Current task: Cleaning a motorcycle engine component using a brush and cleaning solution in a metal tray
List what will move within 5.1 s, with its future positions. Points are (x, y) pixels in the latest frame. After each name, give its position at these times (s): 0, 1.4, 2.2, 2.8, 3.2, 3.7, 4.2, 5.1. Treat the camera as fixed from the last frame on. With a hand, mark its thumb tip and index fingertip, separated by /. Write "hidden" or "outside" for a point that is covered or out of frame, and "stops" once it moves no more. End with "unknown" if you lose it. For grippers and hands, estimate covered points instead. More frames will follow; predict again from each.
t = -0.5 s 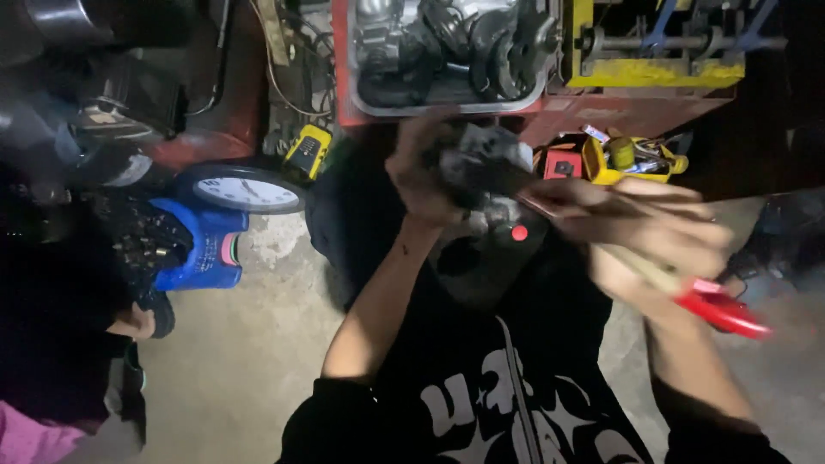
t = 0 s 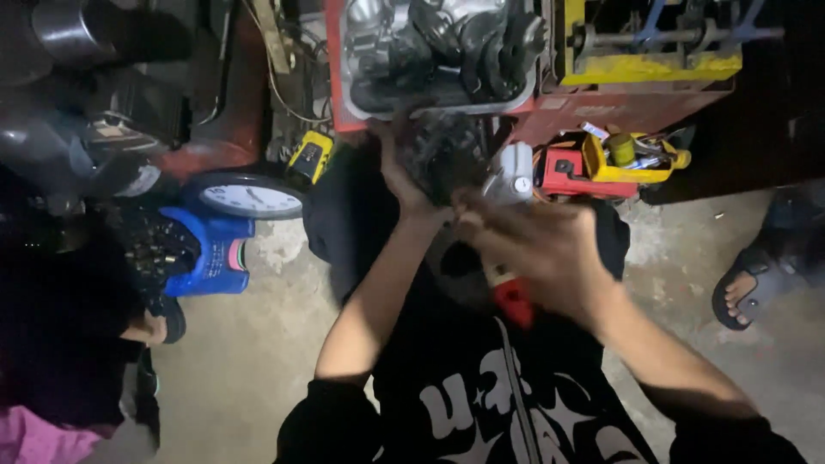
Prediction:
dark metal engine cylinder head: (446, 155) (431, 140) (432, 146) (442, 144) (448, 138) (453, 140) (455, 149) (437, 157)
wooden brush with red-tipped handle: (490, 251) (582, 224) (520, 246) (504, 232) (524, 241) (543, 244) (551, 257) (600, 212)
left hand: (370, 122)/(421, 98) (377, 106)/(413, 78) (389, 122)/(408, 120) (403, 123)/(427, 128) (429, 108)/(474, 114) (421, 110)/(457, 116) (419, 121)/(452, 118) (416, 120)/(445, 110)
right hand: (478, 234)/(470, 227) (547, 198)/(550, 209) (471, 200)/(474, 211) (455, 227)/(467, 222) (486, 232)/(470, 234) (500, 218)/(486, 224) (501, 229)/(485, 188) (604, 206)/(604, 255)

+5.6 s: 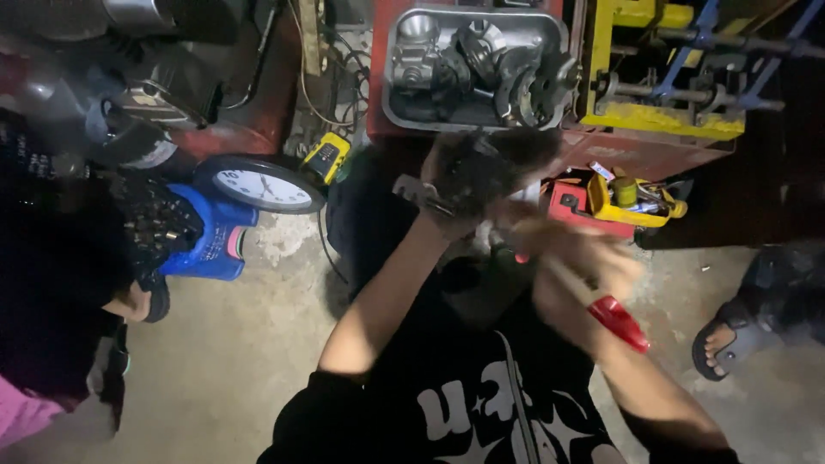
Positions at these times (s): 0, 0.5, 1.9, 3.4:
dark metal engine cylinder head: (477, 174) (485, 186) (499, 188) (503, 188)
wooden brush with red-tipped handle: (567, 275) (620, 283) (612, 230) (585, 214)
left hand: (458, 134)/(485, 130) (451, 141)/(475, 137) (470, 131)/(499, 107) (478, 117)/(535, 123)
right hand: (562, 218)/(550, 236) (565, 260)/(549, 257) (607, 195)/(579, 201) (559, 213)/(543, 228)

